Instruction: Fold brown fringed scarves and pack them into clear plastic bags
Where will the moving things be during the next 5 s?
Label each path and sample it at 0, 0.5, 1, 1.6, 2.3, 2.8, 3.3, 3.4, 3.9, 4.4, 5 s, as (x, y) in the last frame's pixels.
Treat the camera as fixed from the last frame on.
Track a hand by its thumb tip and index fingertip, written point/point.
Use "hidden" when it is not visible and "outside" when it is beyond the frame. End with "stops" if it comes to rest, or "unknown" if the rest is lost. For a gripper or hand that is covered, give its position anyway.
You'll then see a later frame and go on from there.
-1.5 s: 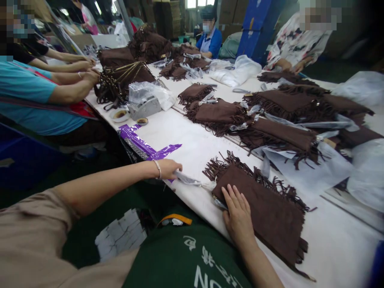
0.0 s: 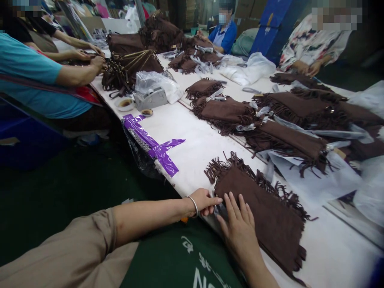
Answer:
brown fringed scarf with tag: (261, 212) (261, 209) (255, 200) (259, 210) (253, 205) (264, 215) (272, 223) (268, 218) (253, 214) (257, 210) (258, 217)
left hand: (226, 200)/(212, 211) (224, 198)/(223, 204) (222, 168)/(235, 170) (231, 177)/(238, 170) (255, 233)/(272, 236) (255, 237)/(290, 248) (262, 237)/(285, 244) (251, 198)/(263, 196) (226, 161)/(221, 168) (253, 163)/(249, 176) (264, 198)/(274, 196)
right hand: (221, 215)/(226, 197) (239, 213)/(234, 191) (238, 212)/(230, 189) (226, 215)/(218, 197) outside/(281, 275) (320, 253)/(294, 232) (317, 246)/(315, 229) (296, 234)/(300, 220) (351, 272)/(319, 246) (297, 193)/(280, 195) (289, 206)/(275, 193)

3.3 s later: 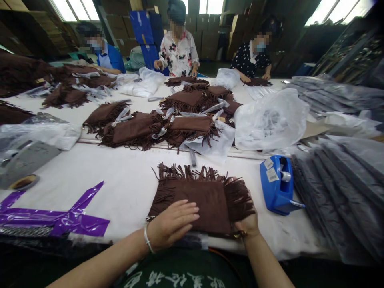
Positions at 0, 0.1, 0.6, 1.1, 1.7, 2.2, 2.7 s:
brown fringed scarf with tag: (198, 204) (193, 203) (188, 207) (193, 202) (195, 212) (194, 209) (188, 201)
left hand: (188, 227)/(200, 219) (167, 203)/(175, 193) (145, 182)/(152, 186) (173, 164)/(176, 176) (182, 191)/(193, 181) (177, 227)/(186, 213) (195, 158)/(198, 153)
right hand: (225, 195)/(224, 182) (215, 197)/(216, 183) (245, 194)/(232, 190) (207, 165)/(199, 175) (202, 181)/(195, 176) (212, 210)/(201, 200) (218, 153)/(220, 158)

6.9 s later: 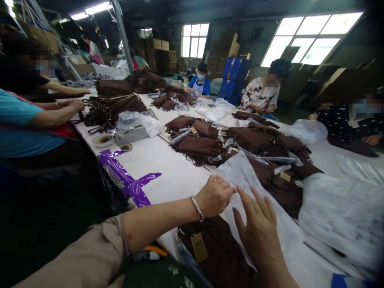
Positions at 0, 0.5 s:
clear plastic bag: (255, 208) (238, 221)
left hand: (228, 199)/(235, 193) (216, 189)/(228, 178)

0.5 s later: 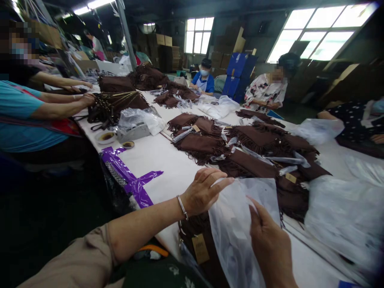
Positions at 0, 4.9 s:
left hand: (219, 191)/(233, 180) (126, 213)/(127, 215)

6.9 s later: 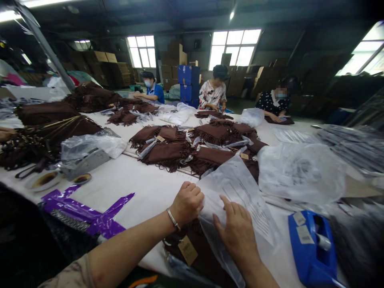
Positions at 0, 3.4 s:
brown fringed scarf with tag: (195, 252) (241, 257)
clear plastic bag: (237, 204) (228, 245)
left hand: (202, 200)/(199, 201) (165, 215)/(172, 219)
right hand: (221, 216)/(224, 198) (289, 271)/(281, 252)

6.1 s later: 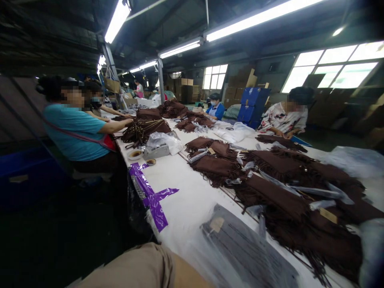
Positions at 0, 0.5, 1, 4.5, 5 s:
brown fringed scarf with tag: hidden (253, 258) (248, 265) (261, 249) (261, 249)
clear plastic bag: hidden (244, 286) (241, 287) hidden (256, 277)

